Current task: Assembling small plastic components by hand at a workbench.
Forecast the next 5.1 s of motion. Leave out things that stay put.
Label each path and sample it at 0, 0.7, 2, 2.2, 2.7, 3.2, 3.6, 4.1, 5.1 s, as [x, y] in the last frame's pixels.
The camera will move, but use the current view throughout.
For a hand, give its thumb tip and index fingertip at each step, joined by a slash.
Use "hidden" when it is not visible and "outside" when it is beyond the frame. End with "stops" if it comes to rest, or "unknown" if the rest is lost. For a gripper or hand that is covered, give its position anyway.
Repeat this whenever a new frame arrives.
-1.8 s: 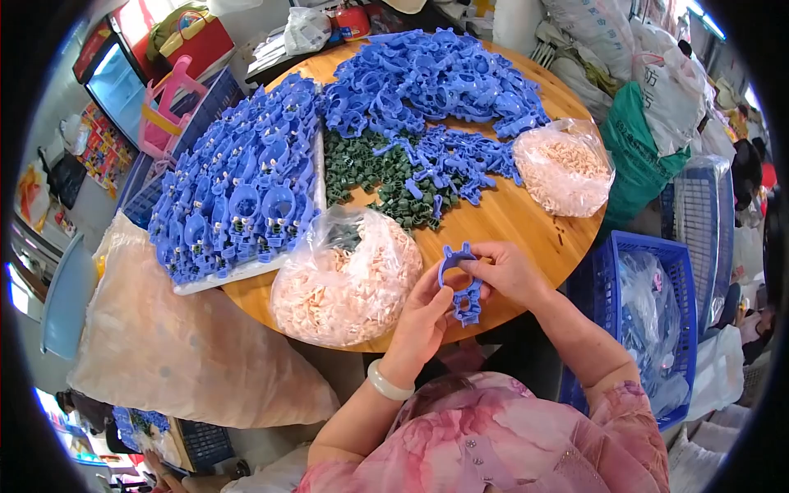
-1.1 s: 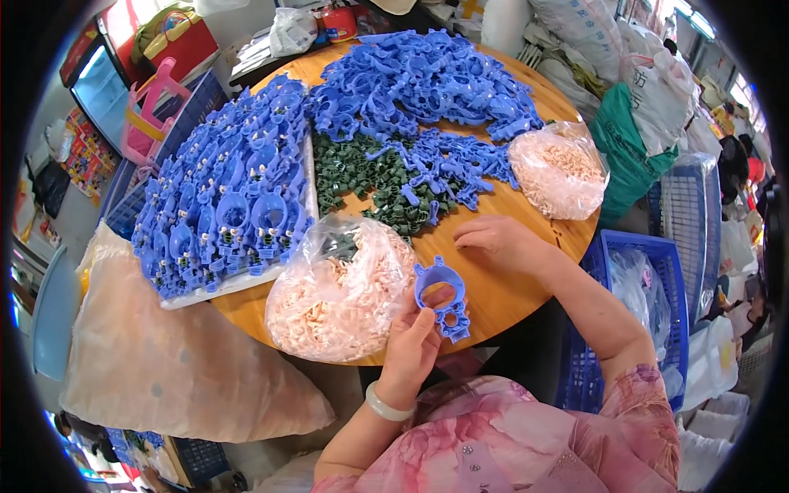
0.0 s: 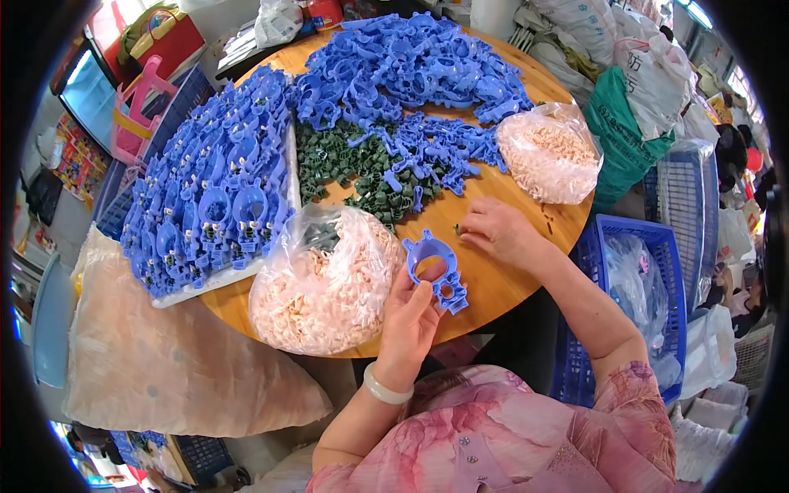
blue ring-shaped plastic toy body: [436, 271] [441, 272] [452, 280] [450, 281] [456, 286] [458, 283] [471, 269] [456, 265] [445, 275]
small dark green plastic insert: [459, 229] [454, 295] [456, 303] [457, 304] [461, 298] [464, 296] hidden hidden [467, 292]
left hand: [427, 280]/[424, 251] [436, 289]/[430, 250] [432, 288]/[446, 254] [425, 283]/[444, 253] [432, 278]/[445, 249] [434, 278]/[449, 249] [449, 262]/[463, 239] [439, 259]/[449, 221] [450, 305]/[417, 238]
right hand: [467, 236]/[470, 231] [464, 302]/[468, 296] [461, 257]/[459, 235] [454, 252]/[453, 235] [371, 243]/[364, 238] [337, 246]/[333, 244] [350, 235]/[348, 235] [463, 189]/[465, 190] [485, 285]/[480, 281]

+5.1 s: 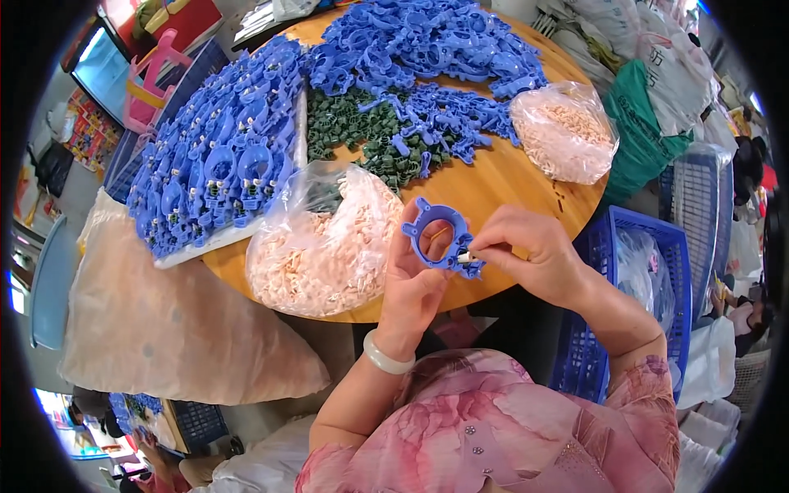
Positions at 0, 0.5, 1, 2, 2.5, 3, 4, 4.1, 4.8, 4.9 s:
small peach plastic peg: [466, 256] [457, 266] [452, 268] [461, 267] [456, 257] [457, 261] [459, 258] [460, 259] [468, 261] [468, 261]
small peach plastic peg: hidden hidden hidden hidden hidden [557, 115] [477, 241] stops
left hand: [445, 271]/[416, 202] [456, 286]/[406, 206] [461, 293]/[422, 218] [460, 282]/[428, 214] [443, 256]/[440, 219] [439, 255]/[441, 221] [449, 265]/[427, 213] [451, 267]/[425, 212] [470, 289]/[427, 224] [472, 289]/[430, 225]
right hand: [484, 253]/[479, 248] [474, 267]/[472, 257] [468, 271]/[452, 245] [480, 259]/[481, 248] [554, 134]/[550, 127] [567, 122]/[565, 118] [493, 244]/[489, 211] [491, 244]/[488, 211] stops

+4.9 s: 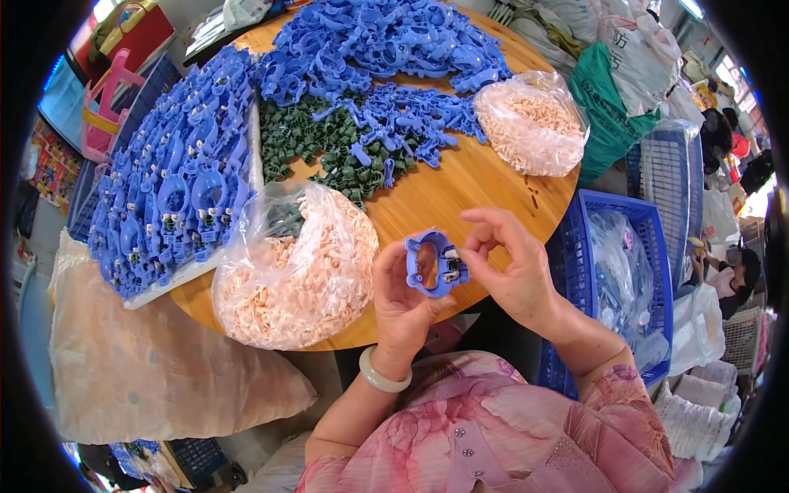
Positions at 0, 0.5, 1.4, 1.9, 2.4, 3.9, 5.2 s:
blue ring-shaped plastic toy body: [434, 264] [433, 267] [431, 266] [444, 271] [468, 260] [454, 255] [452, 254]
small dark green plastic insert: [452, 265] [443, 272] [447, 280] [448, 298] [461, 283] [436, 262] [434, 260]
small peach plastic peg: [450, 276] [444, 281] [441, 288] [435, 292] [454, 272] hidden hidden
small peach plastic peg: [452, 254] [445, 262] [447, 267] [458, 286] [474, 276] hidden hidden
left hand: [457, 304]/[406, 241] [458, 307]/[411, 246] [443, 303]/[407, 230] [416, 276]/[436, 235] [458, 304]/[454, 263] [424, 254]/[423, 228] [421, 249]/[423, 227]
right hand: [466, 256]/[466, 217] [453, 261]/[455, 224] [460, 275]/[458, 267] [454, 242]/[456, 223] [468, 223]/[470, 224] [457, 187]/[456, 181] [477, 242]/[476, 226]

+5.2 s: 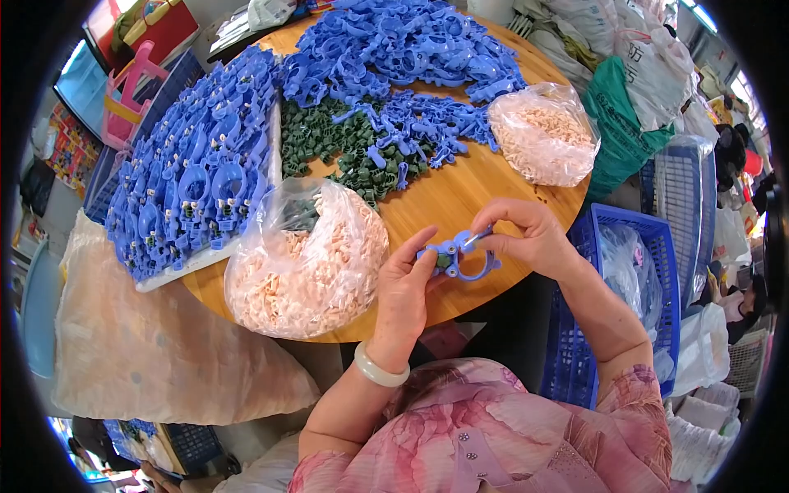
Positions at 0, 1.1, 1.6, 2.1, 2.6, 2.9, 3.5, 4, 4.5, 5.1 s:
small blue plastic toy limb: [476, 238] [458, 246] [458, 244] [456, 247] [459, 252] [469, 245] [466, 239] [465, 237] [464, 235] [455, 232]
small dark green plastic piece: hidden hidden hidden hidden hidden hidden [410, 200] [388, 212] stops
right hand: [484, 245]/[483, 229] [474, 241]/[471, 240] [470, 251]/[464, 231] [474, 251]/[469, 238] [478, 256]/[466, 243] [461, 212]/[450, 197] [443, 195]/[429, 182] [496, 228]/[493, 223] [506, 245]/[492, 236] [512, 248]/[502, 232]

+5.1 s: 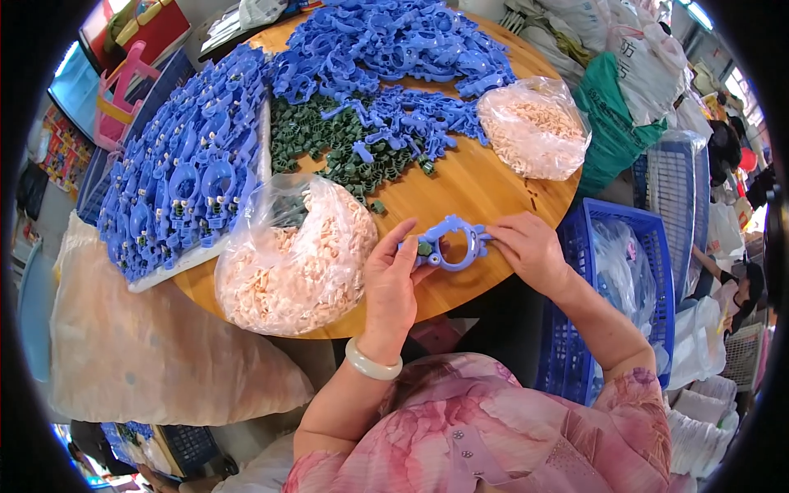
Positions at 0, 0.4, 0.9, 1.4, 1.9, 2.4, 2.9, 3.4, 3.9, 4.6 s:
small dark green plastic insert: [424, 248] [426, 248] [429, 247] [436, 246] [438, 244] [441, 243] [442, 246] [440, 247] [439, 248] [445, 243]
small blue plastic toy limb: [444, 227] [442, 227] [445, 229] [450, 228] [451, 226] [454, 226] [455, 227] [455, 230] [454, 232] [460, 221]
small blue plastic toy limb: [486, 235] [515, 219] [446, 258] [448, 258] [446, 256] [449, 254] [448, 256] [446, 259] [444, 259] [462, 262]
left hand: [410, 237]/[415, 221] [411, 237]/[415, 223] [417, 236]/[419, 223] [422, 235]/[419, 219] [425, 232]/[420, 217] [428, 234]/[423, 218] [429, 235]/[423, 218] [431, 236]/[425, 218] [431, 236]/[426, 216] [431, 238]/[432, 213]
right hand: [502, 243]/[492, 226] [518, 226]/[508, 200] [462, 262]/[449, 245] [463, 260]/[458, 252] [460, 263]/[454, 245] [459, 264]/[455, 247] [457, 266]/[453, 249] [459, 267]/[454, 253] [458, 265]/[451, 253] [484, 240]/[477, 213]

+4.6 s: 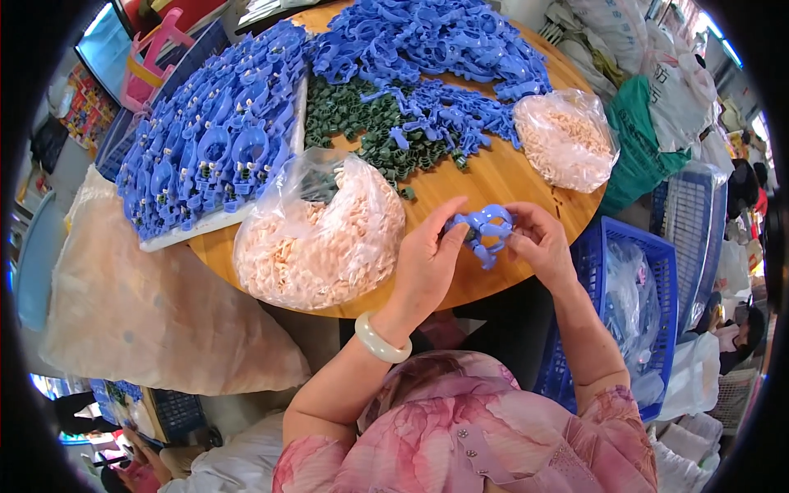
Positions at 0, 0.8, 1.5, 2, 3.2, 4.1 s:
blue ring-shaped plastic toy body: [482, 232] [486, 218] [466, 204] [455, 203] [438, 190] [223, 28]
left hand: [458, 227]/[462, 203] [465, 210]/[467, 207] [444, 194]/[442, 193] [436, 191]/[433, 187] [408, 208]/[407, 174] [222, 36]/[211, 28]
right hand: [508, 236]/[503, 210] [502, 232]/[487, 208] [482, 214]/[464, 187] [472, 211]/[454, 181] [462, 199]/[466, 169] [482, 187]/[471, 177]

